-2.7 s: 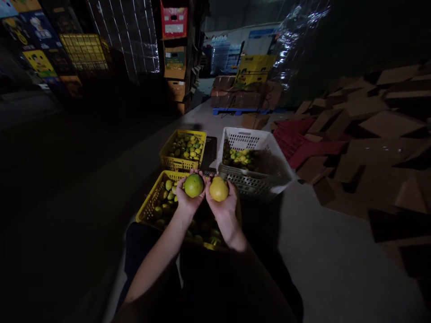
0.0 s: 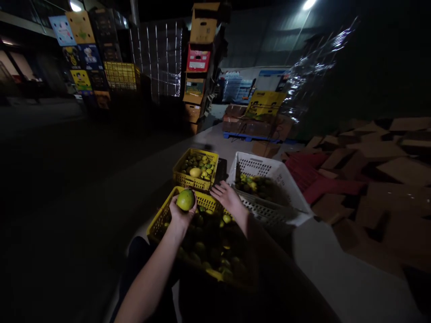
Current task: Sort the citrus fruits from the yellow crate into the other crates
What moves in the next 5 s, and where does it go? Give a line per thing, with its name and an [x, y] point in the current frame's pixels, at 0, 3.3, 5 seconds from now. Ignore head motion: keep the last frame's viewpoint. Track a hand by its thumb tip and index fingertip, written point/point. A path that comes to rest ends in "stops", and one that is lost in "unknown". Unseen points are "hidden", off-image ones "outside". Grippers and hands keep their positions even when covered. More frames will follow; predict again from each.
oval yellow lemon: hidden [256, 229] [248, 208]
left hand: [182, 194]/[184, 185] [207, 229]/[203, 229] [219, 197]/[223, 197]
right hand: [218, 185]/[219, 184] [252, 214]/[254, 214] [247, 212]/[250, 199]

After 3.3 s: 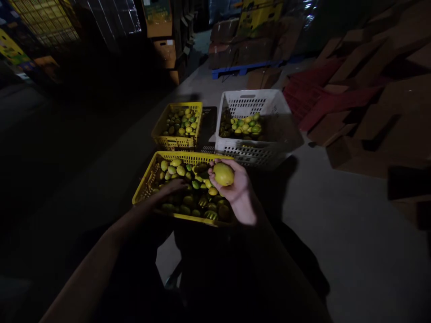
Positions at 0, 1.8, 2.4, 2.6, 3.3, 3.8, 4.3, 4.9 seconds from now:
oval yellow lemon: [224, 174] [210, 156] [211, 152] [209, 155] [206, 157] [205, 158] [204, 158] [206, 169]
pear-shaped green lemon: hidden [180, 152] [184, 156] [182, 158] [179, 154] [177, 151] [182, 156] [176, 162]
left hand: [190, 183]/[186, 185] [175, 152]/[182, 151] [189, 169]/[183, 148] [189, 170]/[182, 147] [173, 156]/[177, 149] [170, 155]/[175, 148] [173, 157]/[184, 153] [172, 151]/[179, 153]
right hand: [220, 160]/[220, 159] [207, 160]/[214, 144] [203, 162]/[217, 145] [203, 163]/[215, 147] [207, 162]/[214, 151] [212, 155]/[206, 155] [210, 155]/[205, 155] [210, 155]/[205, 162]

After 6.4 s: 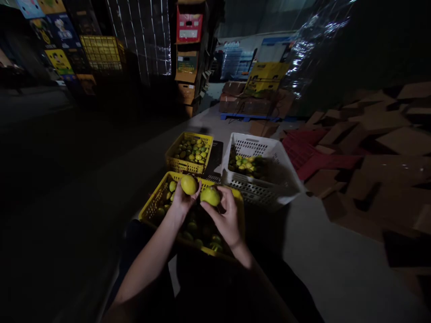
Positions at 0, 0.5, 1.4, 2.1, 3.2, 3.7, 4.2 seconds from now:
oval yellow lemon: [189, 185] [195, 188] [192, 184] [197, 189] [192, 193] [179, 189] [171, 188]
pear-shaped green lemon: [211, 196] [217, 201] [228, 194] [223, 198] [223, 201] [203, 219] [192, 142]
left hand: [186, 177]/[190, 173] [193, 178]/[199, 178] [190, 176]/[199, 170] [190, 182]/[194, 174] [191, 181]/[193, 178] [176, 183]/[180, 175] [170, 182]/[173, 175]
right hand: [201, 202]/[211, 190] [222, 186]/[217, 191] [233, 185]/[224, 183] [229, 187]/[226, 184] [224, 188]/[223, 190] [205, 199]/[200, 200] [198, 162]/[198, 162]

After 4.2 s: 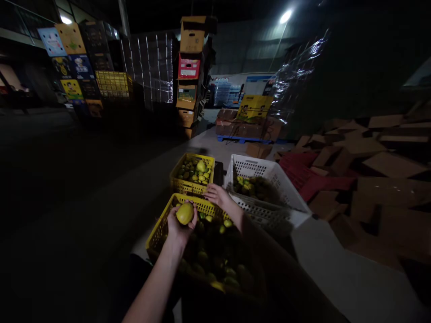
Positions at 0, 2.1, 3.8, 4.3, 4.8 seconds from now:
yellow-green lemon: hidden hidden [256, 223] [274, 231] [260, 216]
left hand: [183, 207]/[186, 200] [197, 242]/[193, 246] [186, 223]/[181, 224] [207, 248]/[200, 242] [206, 210]/[205, 211]
right hand: [208, 186]/[208, 186] [266, 210]/[269, 208] [255, 209]/[257, 213] [272, 216]/[274, 221] [267, 206]/[262, 209]

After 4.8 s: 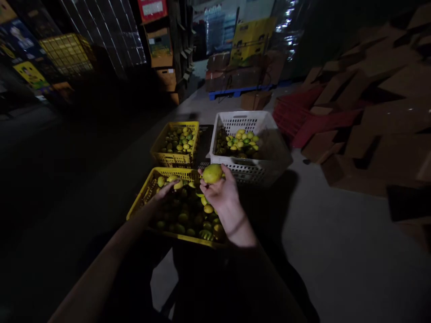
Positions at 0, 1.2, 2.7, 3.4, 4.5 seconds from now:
yellow-green lemon: [212, 174] hidden [176, 173] [170, 171] [169, 187]
pale yellow lemon: hidden [169, 181] [164, 178] [158, 177] [162, 181]
left hand: [175, 177]/[176, 179] [163, 164]/[170, 168] [161, 166]/[164, 166] [151, 167]/[157, 167] [158, 172]/[159, 170]

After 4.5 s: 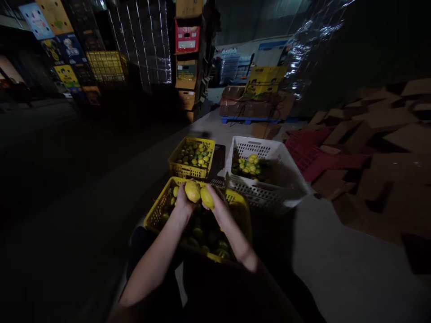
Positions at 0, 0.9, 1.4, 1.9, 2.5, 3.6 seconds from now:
yellow-green lemon: [207, 197] [220, 195] [218, 195] [216, 194] [225, 200] hidden
pale yellow lemon: [193, 191] [194, 189] [195, 189] [194, 187] [200, 194] [178, 186]
left hand: [189, 182]/[192, 179] [189, 178]/[191, 179] [190, 181]/[195, 179] [189, 182]/[194, 178] [200, 176]/[207, 181] [175, 181]/[178, 178]
right hand: [206, 183]/[206, 191] [223, 182]/[220, 187] [223, 181]/[217, 188] [218, 181]/[216, 188] [224, 183]/[220, 194] [200, 170]/[197, 172]

